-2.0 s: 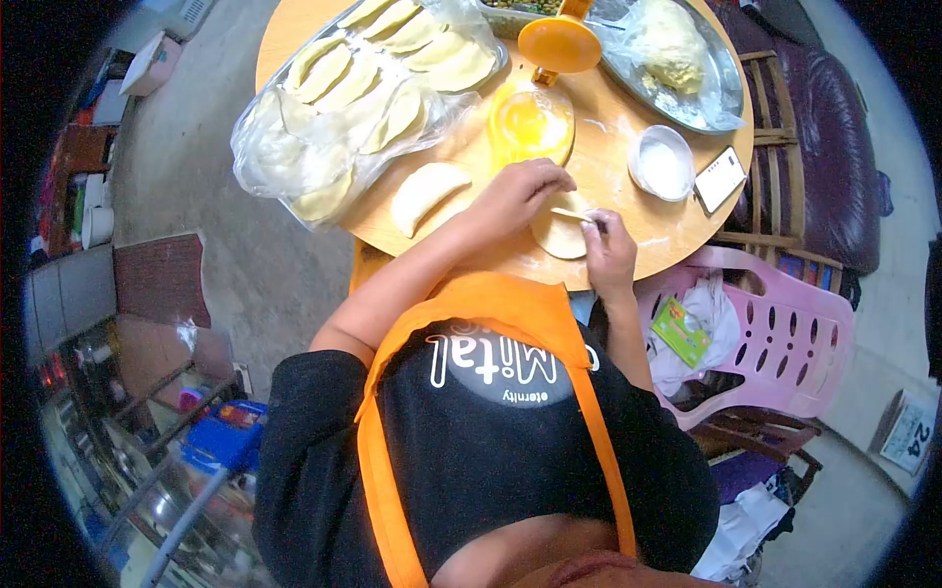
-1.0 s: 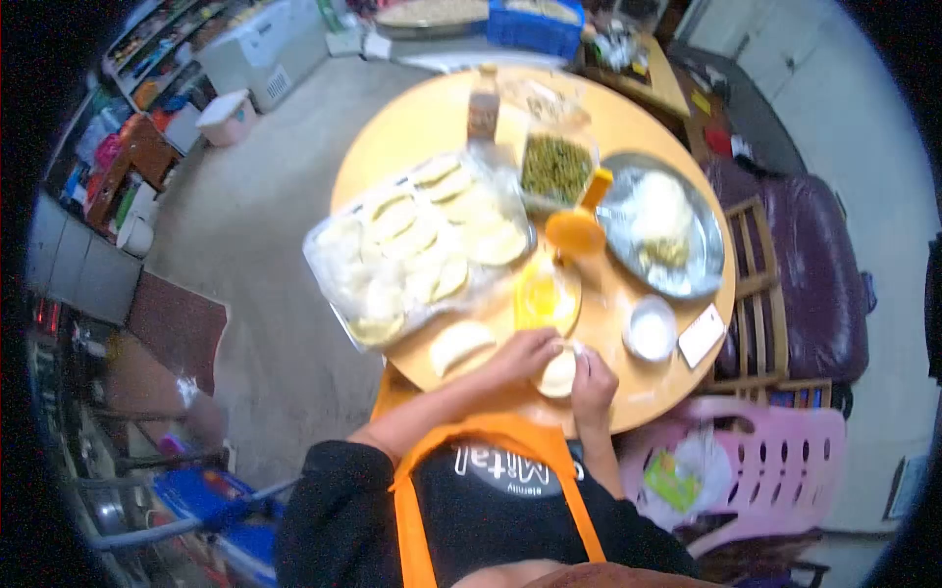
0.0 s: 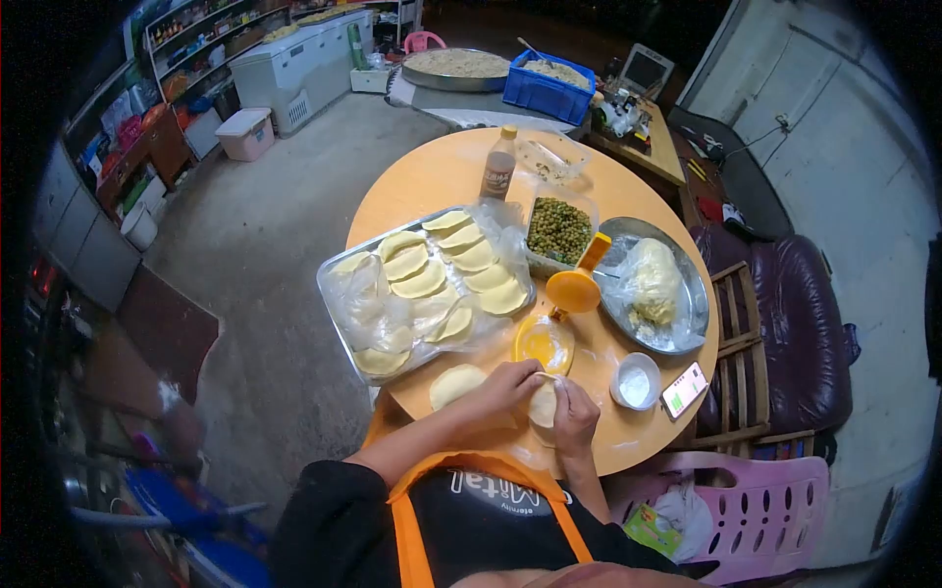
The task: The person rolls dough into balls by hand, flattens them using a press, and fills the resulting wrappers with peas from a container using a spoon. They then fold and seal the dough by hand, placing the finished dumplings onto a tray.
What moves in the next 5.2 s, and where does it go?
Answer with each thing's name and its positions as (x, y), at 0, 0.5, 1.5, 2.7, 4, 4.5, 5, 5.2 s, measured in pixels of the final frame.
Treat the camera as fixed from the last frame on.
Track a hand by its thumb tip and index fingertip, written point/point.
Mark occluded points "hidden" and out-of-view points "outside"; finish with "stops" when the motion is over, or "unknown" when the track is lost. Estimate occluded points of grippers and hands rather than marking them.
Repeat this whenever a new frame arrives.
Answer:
round dough wrapper: (545, 401) (543, 399) (525, 399) (517, 410) (510, 378) (515, 382) stops
left hand: (543, 380)/(540, 380) (540, 378)/(538, 376) (523, 383)/(521, 382) (516, 384)/(515, 382) (510, 369)/(503, 355) (508, 369)/(507, 360) (507, 372)/(511, 358) (510, 366)/(515, 353)
right hand: (558, 386)/(560, 378) (559, 383)/(562, 373) (537, 386)/(541, 373) (531, 394)/(535, 383) (520, 366)/(521, 360) (521, 362)/(522, 359) (531, 370)/(530, 367) (527, 373)/(528, 364)

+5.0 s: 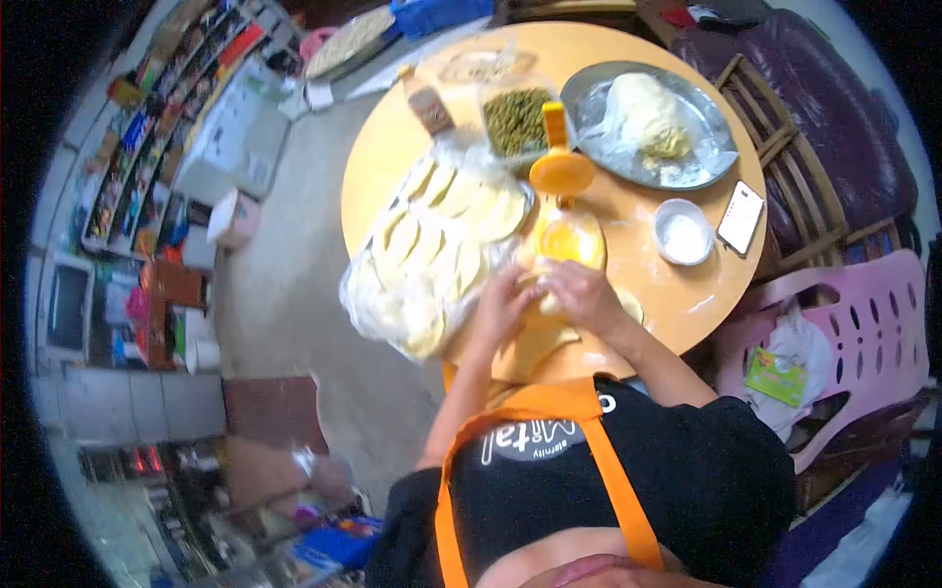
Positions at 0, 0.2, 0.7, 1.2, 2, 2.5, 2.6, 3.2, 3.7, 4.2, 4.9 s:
round dough wrapper: (546, 291) (551, 292) (546, 273) (548, 274) (540, 290) (548, 287) (543, 279) (548, 284) (548, 284) (536, 256) (481, 215)
left hand: (536, 290)/(534, 274) (535, 284)/(535, 268) (530, 263)/(530, 260) (529, 262)/(529, 263) (540, 287)/(531, 271) (533, 285)/(529, 269) (534, 277)/(530, 263) (531, 280)/(532, 275) (525, 270)/(525, 268) (493, 257)/(527, 237) (452, 217)/(468, 203)
right hand: (551, 281)/(550, 277) (549, 286)/(545, 275) (551, 256)/(545, 245) (555, 255)/(552, 248) (549, 276)/(548, 266) (553, 276)/(552, 264) (553, 274)/(554, 263) (554, 272)/(552, 261) (549, 269)/(553, 263) (548, 251)/(547, 232) (579, 128)/(582, 134)

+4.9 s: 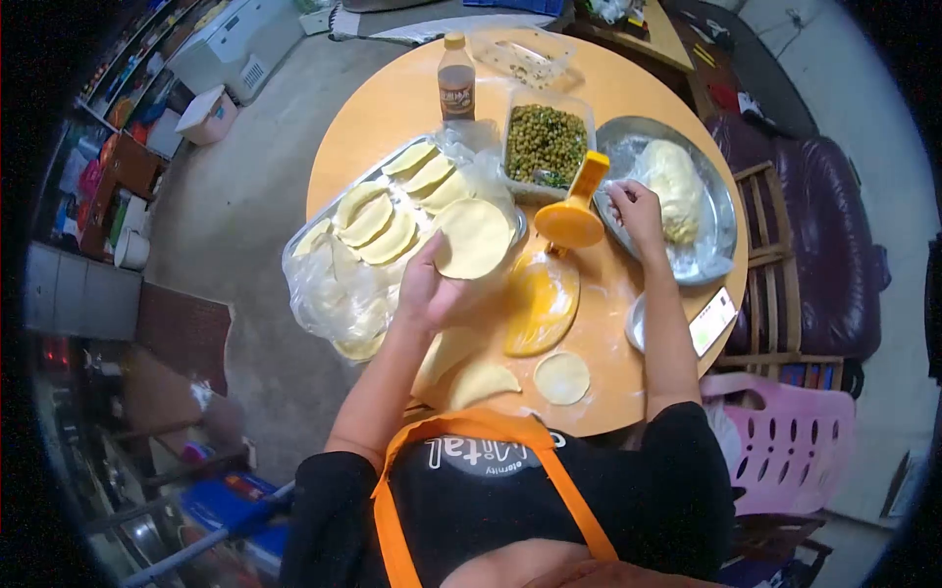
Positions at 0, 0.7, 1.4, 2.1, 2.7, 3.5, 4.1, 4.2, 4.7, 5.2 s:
round dough wrapper: (471, 238) (492, 179) (529, 161) (525, 162) (525, 161) (488, 255) (501, 326) (500, 330) (501, 340) (481, 349)
metal spoon: (602, 185) (597, 170) (598, 140) (586, 141) (577, 142) (605, 182) stops
left hand: (440, 230)/(462, 218) (470, 165)/(488, 159) (512, 144)/(525, 138) (508, 152)/(522, 142) (503, 148)/(522, 139) (468, 244)/(485, 239) (488, 318)/(502, 299) (490, 322)/(503, 303) (491, 342)/(504, 316) (474, 350)/(482, 328)
right hand: (607, 184)/(605, 189) (615, 161)/(603, 164) (634, 143)/(622, 141) (628, 141)/(615, 141) (626, 149)/(614, 146) (638, 227)/(625, 221) (536, 311)/(527, 296) (539, 315)/(528, 301) (544, 355)/(538, 325) (600, 335)/(600, 318)

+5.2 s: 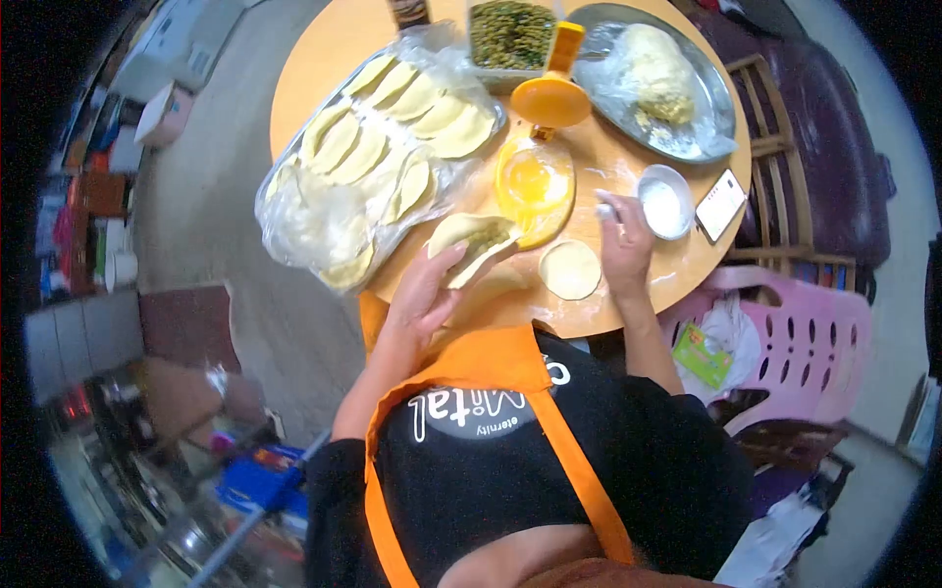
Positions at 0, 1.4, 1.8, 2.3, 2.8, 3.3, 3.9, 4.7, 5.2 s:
left hand: (465, 245)/(470, 221) (453, 244)/(464, 235) (465, 241)/(477, 232) (458, 242)/(468, 232) (464, 247)/(478, 233) (464, 247)/(479, 234) (484, 283)/(486, 237) (472, 275)/(476, 238) (476, 251)/(486, 237)
right hand: (604, 213)/(601, 194) (699, 235)/(713, 226) stops

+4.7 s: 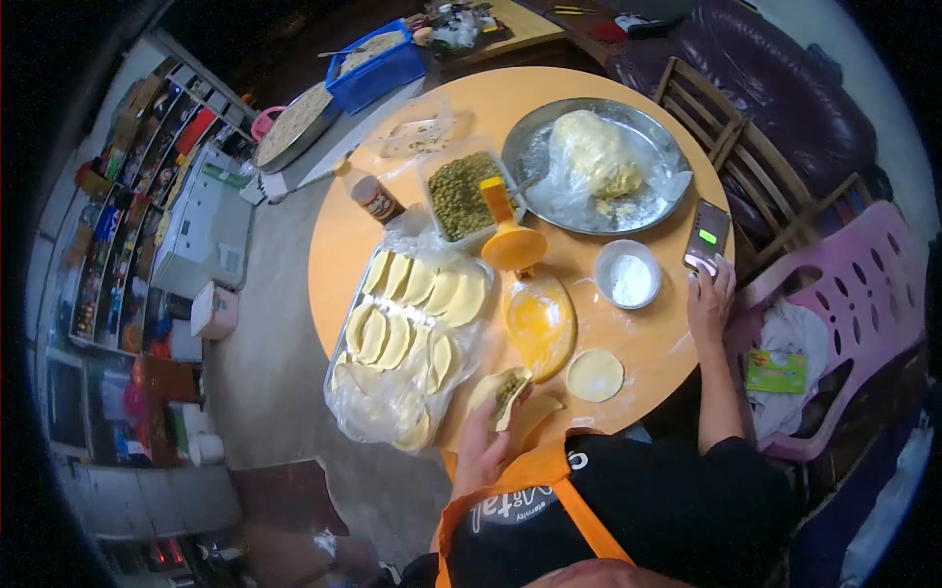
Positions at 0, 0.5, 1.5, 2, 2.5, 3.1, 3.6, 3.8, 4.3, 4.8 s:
left hand: (505, 414)/(501, 383) (499, 396)/(507, 381) (505, 402)/(510, 382) (492, 397)/(503, 383) stops

